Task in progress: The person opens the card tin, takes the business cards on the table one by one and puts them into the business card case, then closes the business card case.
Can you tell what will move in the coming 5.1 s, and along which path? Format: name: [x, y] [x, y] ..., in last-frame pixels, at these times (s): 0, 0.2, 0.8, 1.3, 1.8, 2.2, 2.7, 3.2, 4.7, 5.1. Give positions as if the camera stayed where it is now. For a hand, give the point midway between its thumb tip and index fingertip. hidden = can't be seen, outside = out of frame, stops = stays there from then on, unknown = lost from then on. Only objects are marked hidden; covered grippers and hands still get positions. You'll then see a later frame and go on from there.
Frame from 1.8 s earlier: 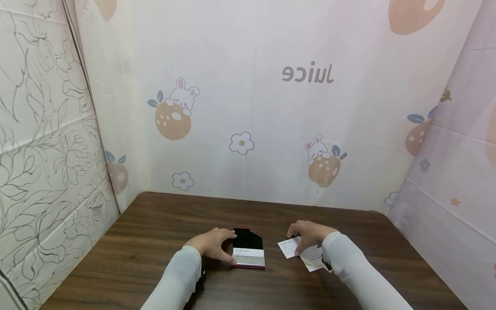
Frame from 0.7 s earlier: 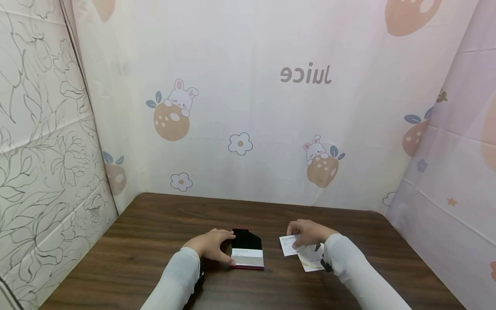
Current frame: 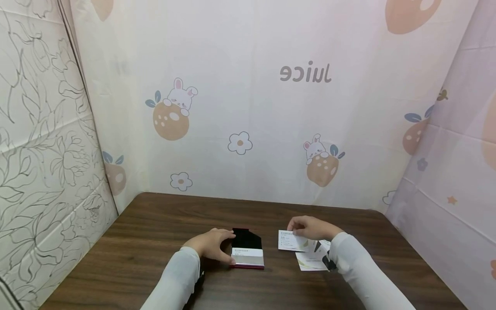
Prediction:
white business card: [293, 241] [289, 239] [270, 237] [257, 239] [248, 242] [247, 246] [247, 253] stops
right hand: [299, 234] [295, 233] [277, 230] [263, 232] [255, 236] [255, 240] [255, 250] [258, 251] [293, 233] [319, 228]

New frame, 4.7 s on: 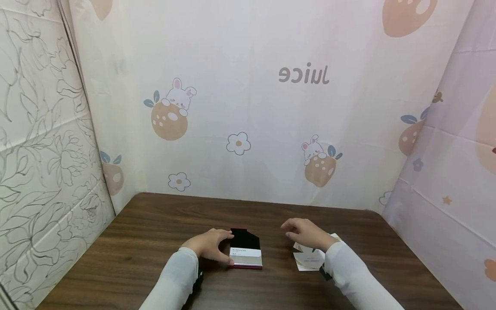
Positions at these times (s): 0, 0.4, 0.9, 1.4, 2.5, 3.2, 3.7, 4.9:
white business card: [315, 232] [315, 232] [315, 232] [315, 232] [315, 231] [316, 231] [319, 229] [270, 228]
right hand: [292, 233] [317, 228] [324, 232] [323, 233] [322, 233] [325, 227] [327, 224] [278, 222]

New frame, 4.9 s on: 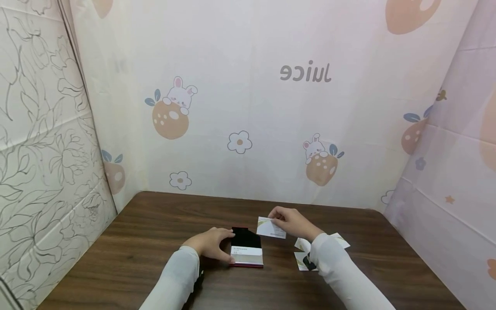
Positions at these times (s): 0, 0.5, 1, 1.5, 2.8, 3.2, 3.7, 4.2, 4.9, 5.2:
white business card: [271, 227] [256, 236] [248, 241] [247, 244] [247, 252] stops
right hand: [279, 221] [264, 229] [256, 234] [255, 240] [259, 251] [278, 238] [306, 237] [314, 241] stops

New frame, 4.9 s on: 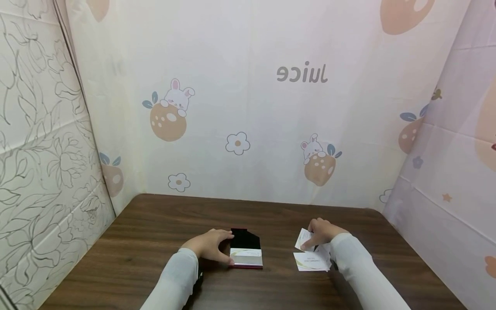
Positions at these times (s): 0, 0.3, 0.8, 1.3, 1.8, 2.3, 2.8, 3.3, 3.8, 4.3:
white business card: [305, 240] [305, 238] [304, 234] [305, 229] [304, 228] [298, 224] [290, 222] [277, 223] [256, 228] [247, 236]
right hand: [315, 242] [315, 241] [311, 235] [312, 225] [313, 229] [308, 226] [299, 223] [287, 226] [269, 225] [259, 230]

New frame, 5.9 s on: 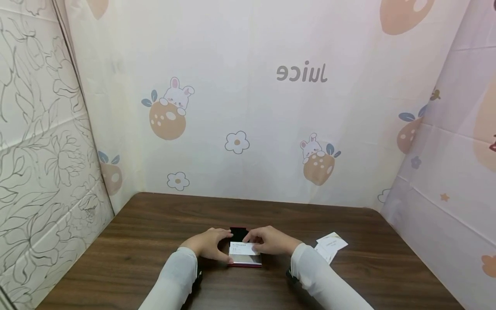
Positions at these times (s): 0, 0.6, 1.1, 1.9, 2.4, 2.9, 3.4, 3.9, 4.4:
right hand: [255, 247] [255, 251] [259, 249] [300, 245] [317, 257] [319, 259] [318, 258] [315, 255] [314, 252]

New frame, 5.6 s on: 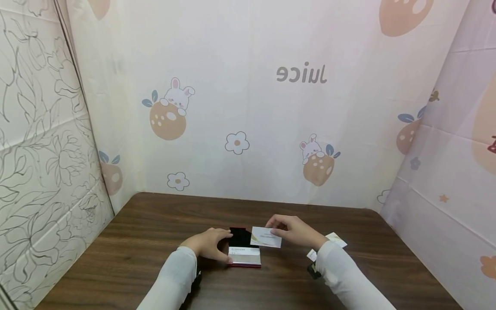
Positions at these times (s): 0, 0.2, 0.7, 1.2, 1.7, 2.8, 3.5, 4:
white business card: [266, 238] [257, 237] [246, 241] [244, 243] [244, 247] [244, 252] stops
right hand: [277, 232] [267, 232] [257, 235] [256, 238] [256, 243] [256, 251] [282, 238] [324, 236]

